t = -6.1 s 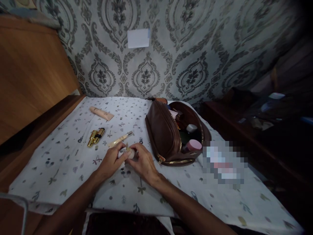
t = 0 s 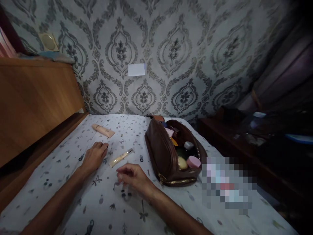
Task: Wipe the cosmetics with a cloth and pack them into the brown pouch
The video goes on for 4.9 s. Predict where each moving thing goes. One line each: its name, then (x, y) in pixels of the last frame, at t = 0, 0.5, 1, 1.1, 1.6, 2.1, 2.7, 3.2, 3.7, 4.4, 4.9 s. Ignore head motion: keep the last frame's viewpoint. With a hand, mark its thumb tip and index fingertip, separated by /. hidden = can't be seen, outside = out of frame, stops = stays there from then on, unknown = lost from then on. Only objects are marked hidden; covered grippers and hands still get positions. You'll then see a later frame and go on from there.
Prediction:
black and gold bottle: (115, 166) (124, 176) (126, 168) (128, 168) (127, 168) (124, 170) (129, 161) (133, 171) (129, 171) (132, 167) (132, 166)
small white cloth: hidden (123, 168) (112, 170) (114, 172) (118, 180) (116, 169) (122, 162) (124, 167) (123, 163) (119, 163) (119, 164)
left hand: (106, 149)/(108, 148) (125, 156)/(128, 157) (119, 153)/(116, 165) (122, 156)/(118, 168) (126, 160)/(122, 170) (118, 152)/(119, 158) (123, 165)/(127, 150) (124, 162)/(125, 164) (124, 158)/(126, 158) (126, 165)/(127, 156) (125, 159)/(122, 164)
right hand: (116, 176)/(116, 173) (119, 174)/(121, 174) (126, 168)/(128, 165) (126, 168)/(128, 164) (122, 172)/(128, 163) (121, 171)/(120, 175) (128, 162)/(134, 174) (128, 171)/(136, 177) (124, 173)/(128, 164) (129, 165)/(131, 164) (128, 166)/(131, 164)

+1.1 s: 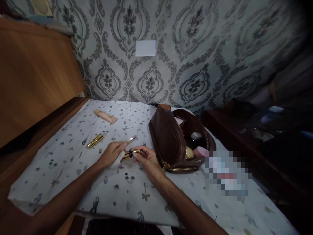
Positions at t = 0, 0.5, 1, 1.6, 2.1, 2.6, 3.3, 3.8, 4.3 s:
black and gold bottle: (132, 153) (131, 154) (128, 155) (133, 148) (137, 157) (133, 157) (136, 153) stops
small white cloth: (119, 157) (123, 164) (120, 155) (127, 148) (129, 152) (127, 149) (124, 149) stops
left hand: (127, 142)/(123, 153) (132, 146)/(127, 155) (123, 138)/(123, 144) (129, 151)/(132, 137) (129, 148)/(130, 150) (129, 145)/(131, 144) (131, 151)/(132, 142) (130, 145)/(127, 150) (132, 152)/(129, 146)
right hand: (132, 154)/(133, 150) (127, 158)/(133, 149) (127, 156)/(125, 160) (133, 149)/(138, 160) (133, 156)/(141, 163) (129, 158)/(133, 151) (135, 151)/(135, 150) stops

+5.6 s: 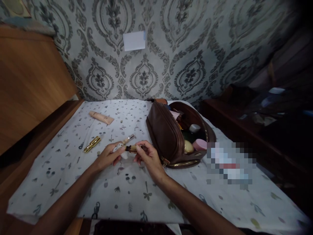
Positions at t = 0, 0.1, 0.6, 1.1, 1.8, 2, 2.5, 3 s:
black and gold bottle: (133, 149) (133, 148) (133, 147) (133, 150) (131, 150) (130, 152) (131, 156) (146, 157)
right hand: (136, 146)/(136, 146) (133, 150)/(134, 146) (134, 148)/(135, 143) (130, 152)/(134, 142) (132, 149)/(132, 152) (132, 149)/(134, 158) (128, 157)/(132, 160) (143, 167)/(142, 159)

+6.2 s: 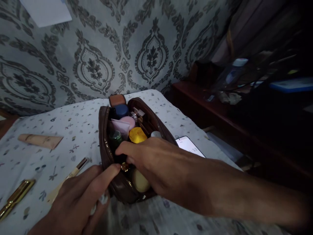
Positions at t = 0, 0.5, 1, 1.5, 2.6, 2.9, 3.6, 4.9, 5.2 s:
shiny gold tube: (16, 198) (16, 198) (16, 198) (17, 189) outside outside (60, 204) (51, 206) (59, 199)
small white cloth: hidden (79, 205) hidden hidden hidden hidden (55, 203) (43, 220) (45, 216)
right hand: (137, 167)/(132, 178) (137, 144)/(121, 130) outside outside outside/(50, 226) outside/(37, 234) (51, 210)/(73, 180) (37, 225)/(54, 198) (63, 192)/(74, 189)

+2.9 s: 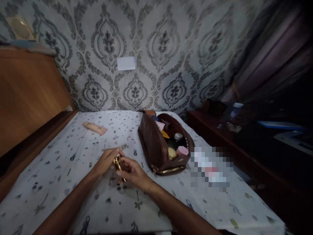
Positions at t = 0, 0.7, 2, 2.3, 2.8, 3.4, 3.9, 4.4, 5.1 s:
shiny gold tube: (119, 169) (127, 156) (123, 156) stops
small white cloth: hidden (122, 156) (115, 163) (115, 163) (114, 162) (113, 161) (113, 161) stops
left hand: (121, 148)/(123, 158) (121, 155)/(127, 147) (116, 150)/(115, 160) (116, 150)/(113, 159) (115, 150)/(113, 159) (114, 149)/(111, 158) (114, 150)/(112, 158) stops
right hand: (115, 174)/(116, 166) (128, 154)/(129, 149) (124, 157)/(123, 153) (130, 150)/(127, 156) (126, 154)/(127, 151) (123, 159)/(126, 150) (124, 156)/(128, 152) (124, 156)/(128, 151) (126, 153)/(127, 155)

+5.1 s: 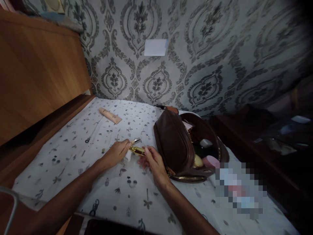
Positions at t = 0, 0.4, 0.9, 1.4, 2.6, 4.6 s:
shiny gold tube: (137, 151) (138, 150) (141, 146) (142, 149) (139, 158) (142, 170)
small white cloth: (128, 155) (128, 154) (130, 147) (132, 153) (130, 148) (122, 169)
left hand: (131, 143)/(127, 151) (131, 143)/(127, 150) (129, 139)/(133, 140) (134, 144)/(134, 148) (135, 145)/(136, 141) (137, 155)/(138, 160)
right hand: (143, 149)/(142, 150) (141, 151)/(141, 151) (146, 148)/(145, 151) (142, 151)/(144, 149) (138, 154)/(138, 161) (147, 160)/(141, 159)

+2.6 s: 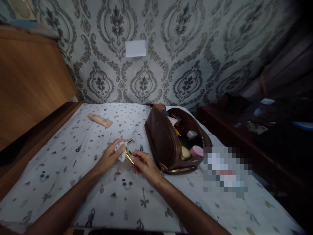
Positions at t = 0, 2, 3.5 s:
shiny gold tube: (130, 159) (132, 170) (190, 134)
small white cloth: (121, 151) (115, 173) (127, 164)
left hand: (126, 146)/(127, 142) (128, 156)/(130, 161) (137, 157)/(130, 169)
right hand: (129, 155)/(130, 162) (135, 160)/(131, 159) (197, 133)/(195, 138)

